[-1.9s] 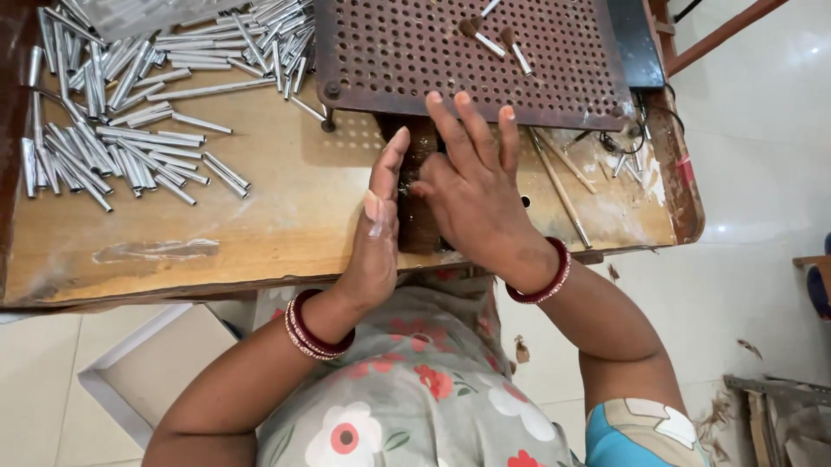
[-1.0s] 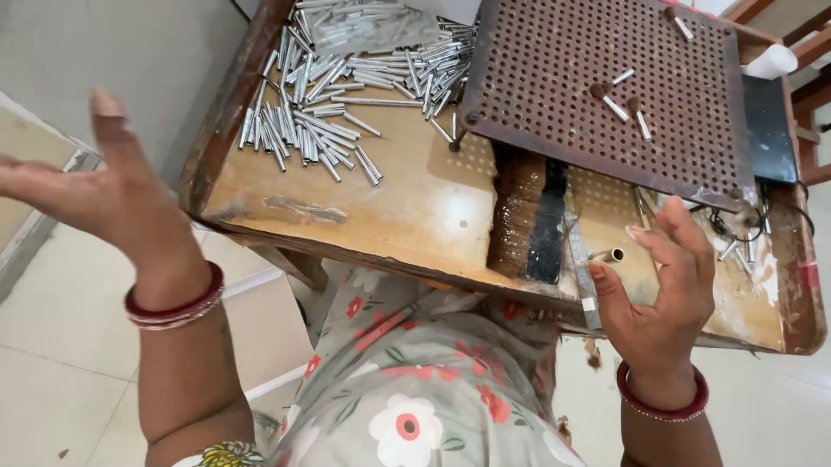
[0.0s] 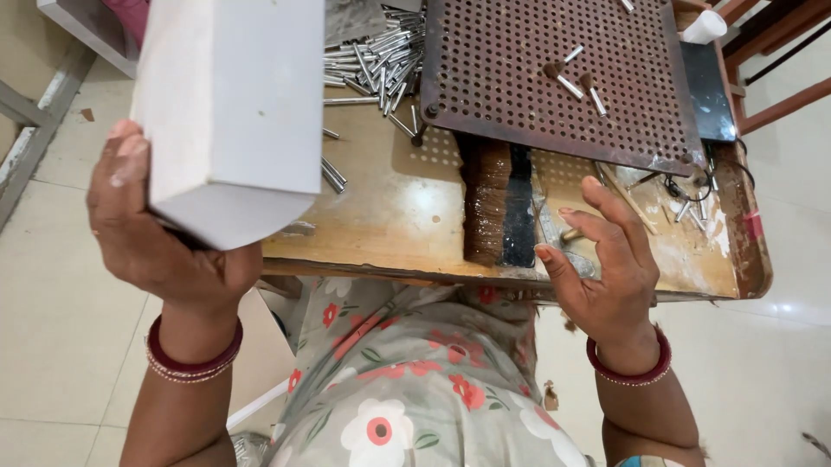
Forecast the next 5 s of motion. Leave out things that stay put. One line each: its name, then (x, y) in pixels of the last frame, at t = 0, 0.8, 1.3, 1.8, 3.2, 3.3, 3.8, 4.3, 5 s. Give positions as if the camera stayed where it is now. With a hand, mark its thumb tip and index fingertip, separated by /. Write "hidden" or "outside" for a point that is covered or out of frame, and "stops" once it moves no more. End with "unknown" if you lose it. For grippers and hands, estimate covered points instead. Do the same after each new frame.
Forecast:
tuft of brown bristles: hidden hidden hidden hidden hidden (477, 248) (527, 249) (535, 281) (566, 256)
left hand: (232, 188)/(142, 148) (114, 194)/(66, 179) (88, 177)/(25, 173) (69, 195)/outside (457, 257)/(460, 218) (466, 265)/(469, 235) (476, 260)/(472, 241) (536, 282)/(523, 290) (559, 259)/(602, 199)
right hand: (536, 243)/(569, 213) (536, 247)/(566, 215) (537, 247)/(567, 217) (534, 240)/(572, 215) (482, 249)/(488, 251) (483, 251)/(490, 251) (530, 254)/(535, 247) (531, 301)/(539, 281) (594, 244)/(590, 245)

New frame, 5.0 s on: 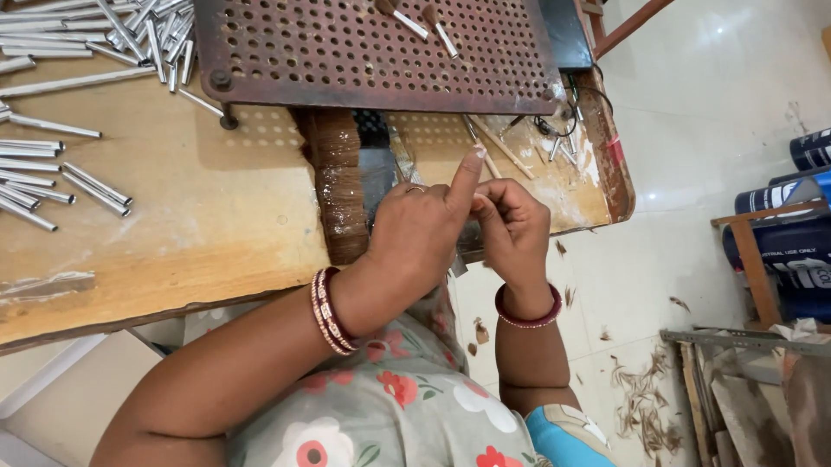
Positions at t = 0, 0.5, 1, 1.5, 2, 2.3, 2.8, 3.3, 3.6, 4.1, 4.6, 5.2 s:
small brass cup: (456, 198) (462, 198) (462, 186) (458, 194) (456, 192) (455, 185) (440, 186) stops
tuft of brown bristles: (444, 221) (462, 197) (465, 182) (463, 193) (461, 188) (461, 182) (469, 194) (454, 246) (440, 246) (479, 231) (477, 226) (448, 247)
left hand: (447, 219)/(472, 147) (443, 219)/(464, 137) (353, 192)/(331, 170) (305, 190)/(279, 178) (305, 193)/(278, 177) (305, 195)/(275, 180) (386, 220)/(369, 193) (442, 245)/(439, 252) (437, 250)/(433, 262) (243, 138)/(243, 125) (193, 120)/(189, 92) (394, 254)/(401, 234)
right hand: (477, 195)/(474, 196) (449, 252)/(469, 174) (451, 200)/(467, 170) (438, 199)/(457, 182) (435, 200)/(457, 193) (442, 193)/(462, 179) (479, 188)/(477, 190) (485, 250)/(474, 238) (450, 270)/(453, 239) (492, 239)/(494, 224) (491, 231)/(492, 219) (471, 243)/(457, 234)

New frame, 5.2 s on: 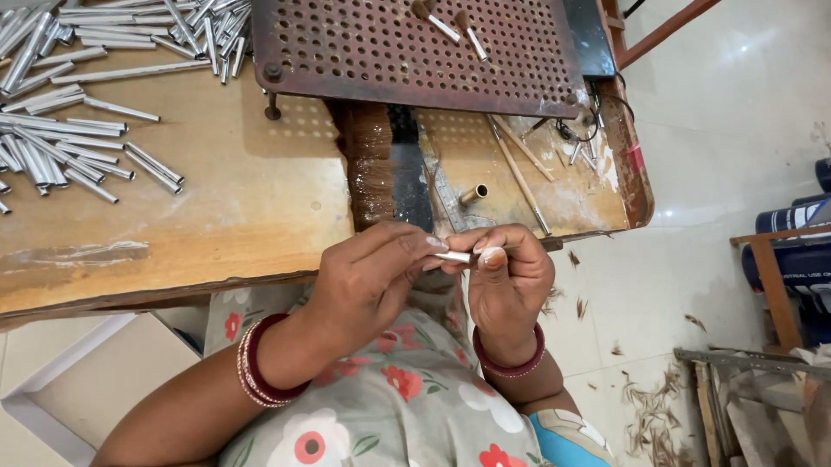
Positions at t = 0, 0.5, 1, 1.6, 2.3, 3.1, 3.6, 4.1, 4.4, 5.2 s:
metal-tipped wooden stick: (519, 175) (519, 175) (519, 175) (519, 175) (519, 175) (431, 250) (492, 186) (515, 177) stops
tuft of brown bristles: (475, 258) (471, 266) (469, 262) hidden hidden (350, 203) (375, 231) hidden hidden (434, 263)
short silver ferrule: (452, 257) (449, 262) (437, 260) (445, 275) (414, 229) (373, 212) (397, 237) (445, 285) (437, 289) (448, 280)
left hand: (424, 262)/(433, 243) (419, 265)/(430, 247) (412, 263)/(420, 248) (422, 282)/(430, 264) (420, 249)/(421, 236) (370, 223)/(374, 216) (391, 245)/(391, 243) (426, 283)/(432, 265) (415, 272)/(420, 272) (442, 293)/(441, 285)
right hand: (499, 256)/(484, 246) (469, 265)/(481, 256) (480, 292)/(490, 250) (464, 318)/(477, 252) (468, 221)/(482, 205) (463, 267)/(476, 257) (508, 213)/(514, 198) (443, 297)/(455, 275) (440, 306)/(452, 284) (438, 324)/(452, 315)

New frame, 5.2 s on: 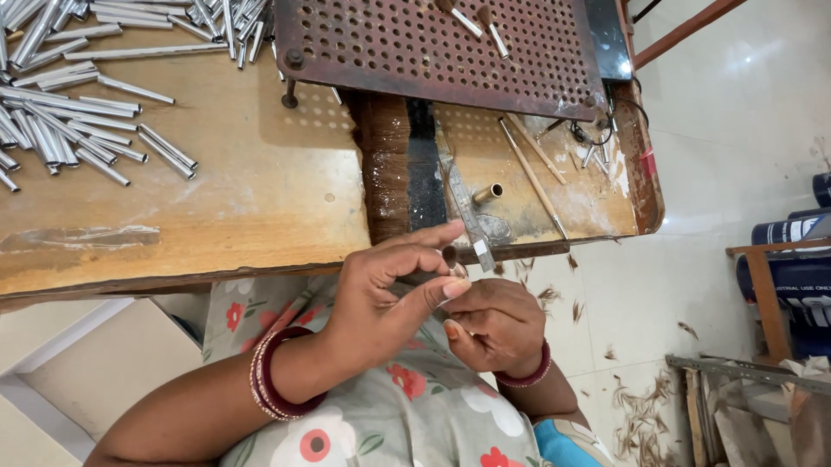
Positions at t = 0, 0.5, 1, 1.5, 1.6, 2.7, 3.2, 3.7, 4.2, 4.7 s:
tuft of brown bristles: (451, 256) (496, 259) (491, 260) hidden hidden hidden (444, 19) stops
short silver ferrule: (460, 274) (500, 277) (499, 280) hidden hidden (471, 38) stops
tuft of brown bristles: hidden hidden hidden hidden hidden (391, 224) (444, 252) (518, 220) (509, 210) (499, 201)
left hand: (456, 287)/(454, 279) (466, 317)/(454, 295) (458, 310)/(449, 290) (378, 225)/(366, 175) (381, 241)/(371, 171) (381, 235)/(377, 225) (444, 259)/(434, 264) (460, 218)/(449, 212) (481, 221)/(511, 154) (466, 210)/(483, 143)
right hand: (447, 318)/(462, 310) (509, 289)/(511, 277) (510, 284)/(510, 275) (492, 134)/(501, 113) (452, 208)/(459, 189) (404, 221)/(411, 214) (456, 263)/(464, 258) (540, 219)/(535, 215) (513, 200)/(511, 202) (471, 255)/(516, 180)

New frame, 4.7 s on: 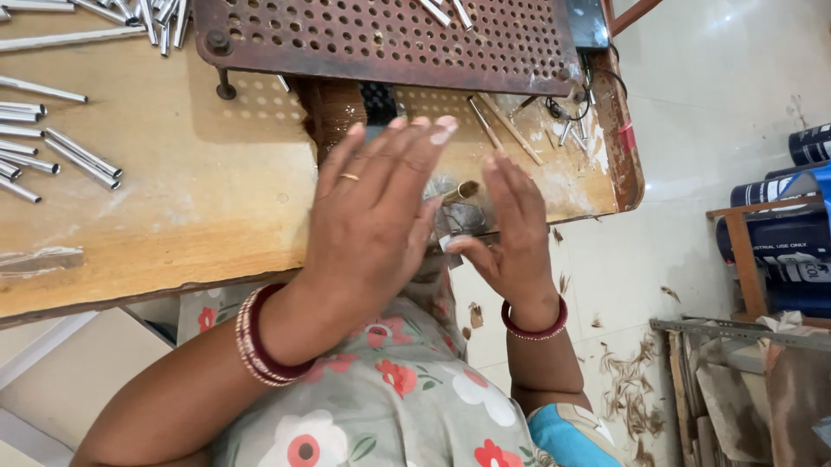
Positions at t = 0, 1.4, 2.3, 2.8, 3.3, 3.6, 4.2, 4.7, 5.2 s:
small brass cup: (460, 192) (460, 183) (455, 175) stops
tuft of brown bristles: (467, 189) (465, 180) (464, 246) (490, 231) (492, 225) (480, 230) (456, 249) (447, 255) (447, 253)
left hand: (430, 204)/(440, 132) (344, 200)/(319, 190) (443, 243)/(439, 249) (207, 105)/(211, 85) (103, 19)/(108, 8) (77, 12)/outside (402, 259)/(414, 233) (402, 258)/(411, 239) (403, 257)/(406, 244)
right hand: (441, 248)/(483, 167) (465, 172)/(470, 170) (456, 263)/(458, 230) (503, 240)/(504, 223) (509, 230)/(509, 214) (496, 236)/(498, 221) (480, 249)/(466, 238) (449, 260)/(459, 245) (457, 271)/(466, 241)

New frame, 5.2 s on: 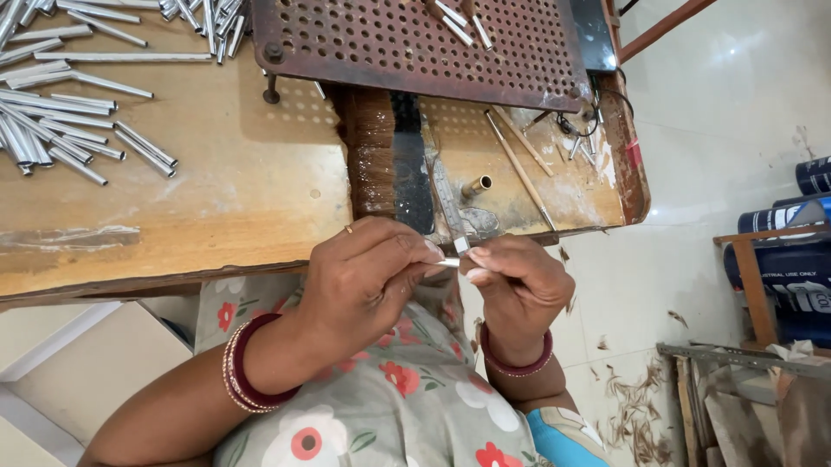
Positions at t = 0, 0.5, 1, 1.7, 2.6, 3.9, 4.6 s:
metal-tipped wooden stick: (521, 171) (521, 171) (521, 172) (441, 250) (515, 182) stops
tuft of brown bristles: (467, 263) hidden hidden (363, 200) hidden (454, 266) (486, 265)
short silver ferrule: (447, 262) (449, 271) (387, 222) (383, 214) (450, 287) (460, 284) (494, 283)
left hand: (427, 265)/(432, 252) (434, 282)/(437, 261) (397, 239)/(394, 228) (383, 223)/(384, 219) (430, 278)/(431, 266) (454, 298)/(449, 286) (442, 311)/(445, 287)
right hand: (475, 282)/(484, 253) (467, 336)/(479, 241) (523, 175)/(537, 166) (466, 260)/(479, 253) (450, 304)/(455, 277) (448, 320)/(467, 302) (504, 295)/(502, 282)

